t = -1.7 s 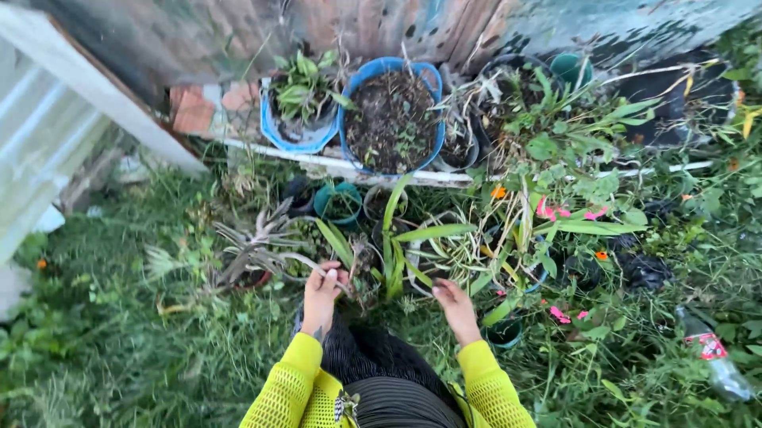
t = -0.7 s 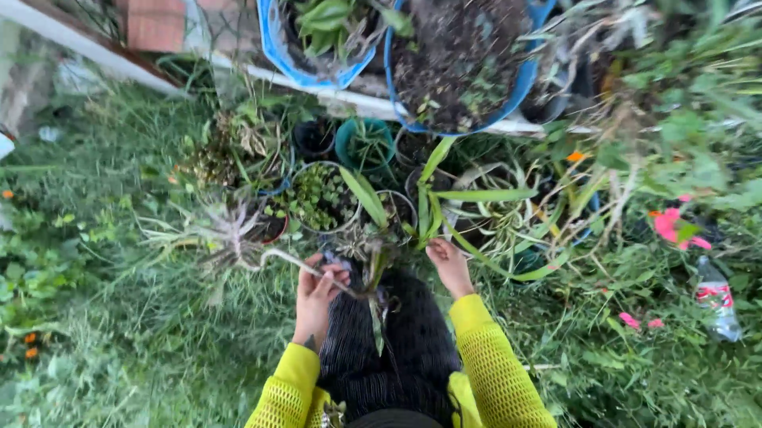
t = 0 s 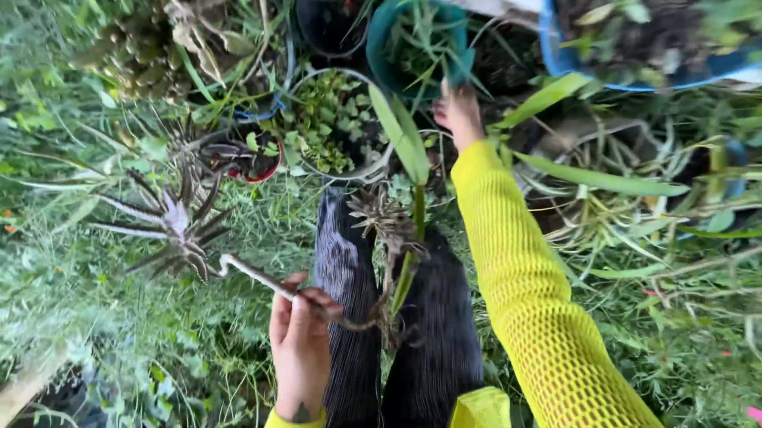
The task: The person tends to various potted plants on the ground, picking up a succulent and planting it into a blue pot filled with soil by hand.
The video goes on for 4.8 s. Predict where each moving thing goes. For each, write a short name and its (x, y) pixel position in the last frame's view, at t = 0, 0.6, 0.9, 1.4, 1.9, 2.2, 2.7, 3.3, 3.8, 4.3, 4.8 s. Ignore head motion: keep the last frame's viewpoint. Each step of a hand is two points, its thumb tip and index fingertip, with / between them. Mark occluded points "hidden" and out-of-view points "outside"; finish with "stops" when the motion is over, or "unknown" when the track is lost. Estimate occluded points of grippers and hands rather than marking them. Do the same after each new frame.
long-stemmed spiky succulent: (220, 256) (171, 252) (179, 274) (136, 357) (85, 343) (130, 305) (168, 294) (192, 289) (205, 283) (255, 243) (268, 251)
teal plastic pot: (418, 48) (457, 177) outside (304, 423) (472, 179) (442, 81) (409, 52) stops
small black pot: (332, 21) (332, 21) (332, 21) (332, 21) (332, 21) (332, 21) (332, 21) (365, 34) (387, 147) (384, 258) (390, 282)
thin seedling with root ball: hidden hidden hidden hidden hidden hidden hidden (367, 29) (392, 117) (389, 235) (381, 266)
left hand: (298, 298)/(301, 277) (312, 316)/(291, 285) (350, 387)/(271, 330) (250, 386)/(256, 356) (221, 403)/(173, 380) (230, 353)/(229, 351) (251, 325)/(262, 327) (271, 307)/(273, 305) (300, 291)/(298, 307) (351, 300)/(329, 264) (361, 311)/(336, 277)
right hand: (446, 80)/(447, 90) (501, 209)/(500, 201) (534, 364)/(519, 345) (390, 358)/(394, 355) (489, 215)/(482, 205) (468, 116)/(461, 114) (391, 95)/(398, 103) (374, 73)/(375, 67) (416, 180)/(411, 186) (423, 289)/(418, 288) (401, 328)/(408, 286)

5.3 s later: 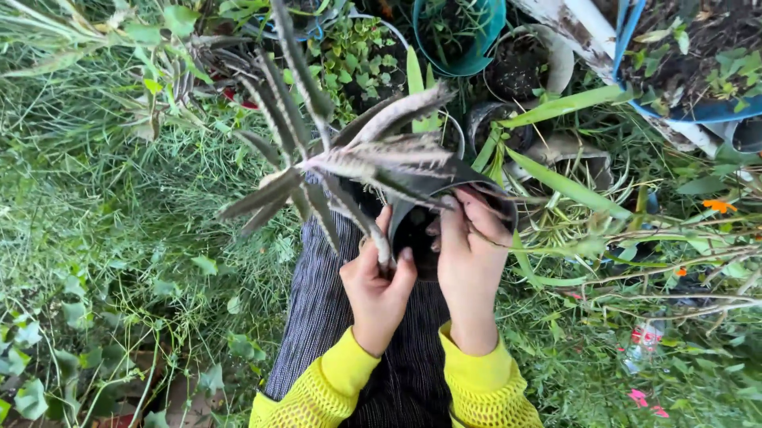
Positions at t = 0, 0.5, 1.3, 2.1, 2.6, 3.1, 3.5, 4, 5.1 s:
long-stemmed spiky succulent: (333, 166) (332, 160) (298, 154) (211, 132) outside hidden hidden outside outside
small black pot: (443, 214) (466, 213) (442, 207) (361, 176) outside stops
thin seedling with root ball: (458, 214) (466, 232) (482, 240) (564, 252) (568, 243) (649, 276) (650, 256) (626, 237) (633, 237)
left hand: (407, 249)/(386, 208) (409, 250)/(400, 215) (390, 239)/(369, 196) (323, 205)/(302, 176) (325, 119)/(325, 101) (405, 112)/(425, 82) outside outside (605, 223)/(621, 212)
right hand: (448, 204)/(446, 193) (467, 236)/(466, 217) (521, 290)/(516, 268) (606, 314)/(600, 301) (598, 303)/(599, 283) (664, 339)/(676, 319) (664, 317)/(670, 298) (635, 292)/(636, 278) (627, 273)/(652, 266)

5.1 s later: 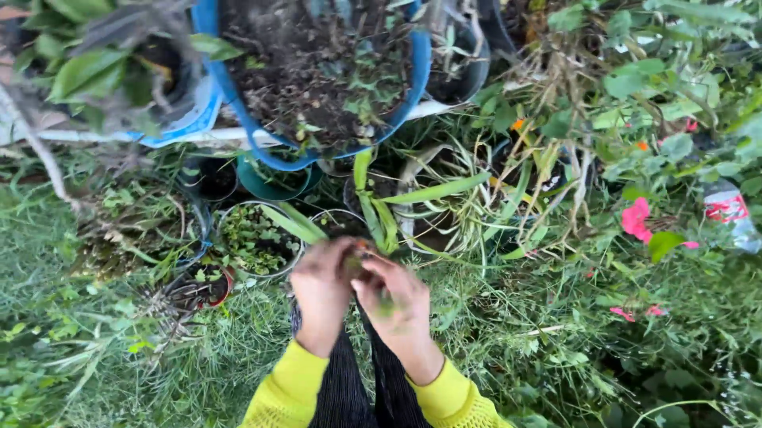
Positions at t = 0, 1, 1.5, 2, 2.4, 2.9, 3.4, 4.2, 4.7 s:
thin seedling with root ball: (358, 252) (328, 185) (346, 185) (374, 222) (371, 248) (372, 293) (371, 298) (322, 249) (320, 236)
gray pot with succulents: (455, 65) (467, 88) (453, 120) (454, 196) (438, 220) (428, 230) (424, 222) (473, 59) (459, 65)
left hand: (350, 251)/(348, 241) (329, 187)/(318, 187) (344, 186)/(333, 184) (382, 223)/(381, 215) (379, 266)/(387, 259) (375, 305)/(379, 298) (378, 314)/(382, 306) (319, 250)/(320, 246) (316, 242)/(318, 234)
right hand: (359, 281)/(370, 265) (472, 116)/(472, 108) (455, 160)/(450, 155) (466, 230)/(461, 230) (452, 252)/(444, 250) (440, 260)/(435, 254) (445, 260)/(444, 252) (466, 94)/(463, 87) (468, 101)/(462, 102)

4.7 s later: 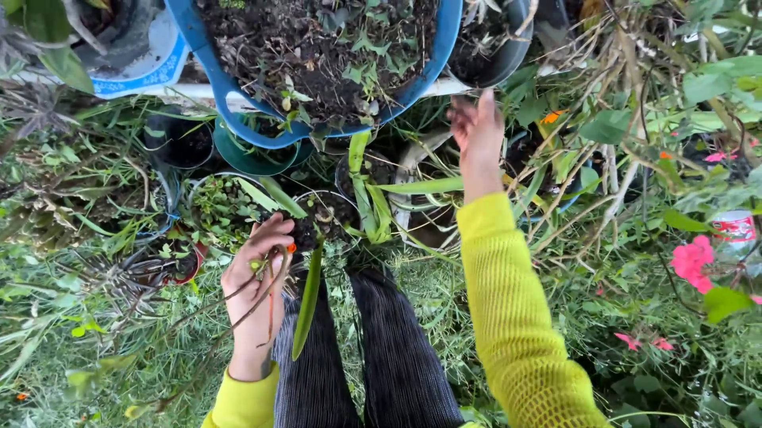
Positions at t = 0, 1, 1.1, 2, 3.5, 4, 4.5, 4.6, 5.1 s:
thin seedling with root ball: (290, 247) (295, 95) (295, 100) (295, 100) (295, 100) (295, 100) (295, 100) (295, 100) (309, 96)
left hand: (285, 254)/(287, 245) (279, 118)/(273, 97) (274, 143)/(264, 121) (260, 426)/(264, 415) outside outside (283, 379)/(289, 371) (283, 362)/(290, 354) (251, 343)/(258, 334)
right hand: (487, 93)/(478, 92) (391, 265)/(388, 257) (393, 275)/(391, 265) (344, 340)/(338, 304) outside (277, 427)/(275, 400) (327, 191)/(334, 163) (298, 156)/(307, 119) (334, 100)/(328, 86)

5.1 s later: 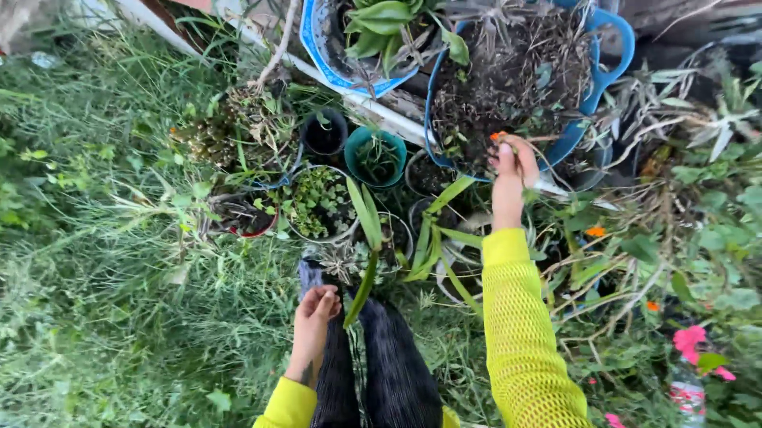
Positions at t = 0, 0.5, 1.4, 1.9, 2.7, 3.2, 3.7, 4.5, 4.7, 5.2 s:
thin seedling with root ball: (495, 138) (444, 150) stops
flat tan shard: (174, 275) (174, 275) (174, 275) (174, 275) (179, 266) (84, 361) outside outside (302, 388) (251, 375)
left hand: (328, 294)/(334, 290) (326, 329)/(329, 321) outside (134, 396)/(141, 388) (160, 327)/(164, 322) (89, 377)/(70, 365) outside outside outside (229, 372)/(247, 359)
right hand: (502, 148)/(503, 138) (430, 208)/(436, 194) (176, 340)/(167, 321) (119, 318)/(120, 306) (183, 264)/(181, 260) (97, 353)/(89, 349) outside outside (313, 396)/(314, 384) (258, 391)/(269, 359)

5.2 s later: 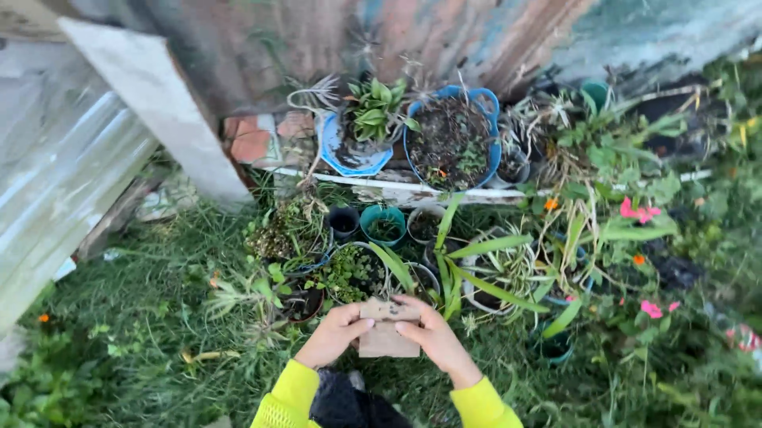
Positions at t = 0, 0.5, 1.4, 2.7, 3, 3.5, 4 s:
flat tan shard: (388, 328) (417, 306) hidden hidden (442, 158) hidden hidden
left hand: (372, 326)/(380, 319) (408, 301)/(412, 298) (408, 153)/(395, 151) (401, 159)/(400, 174) stops
right hand: (401, 325)/(399, 300) (439, 312)/(429, 289) unknown

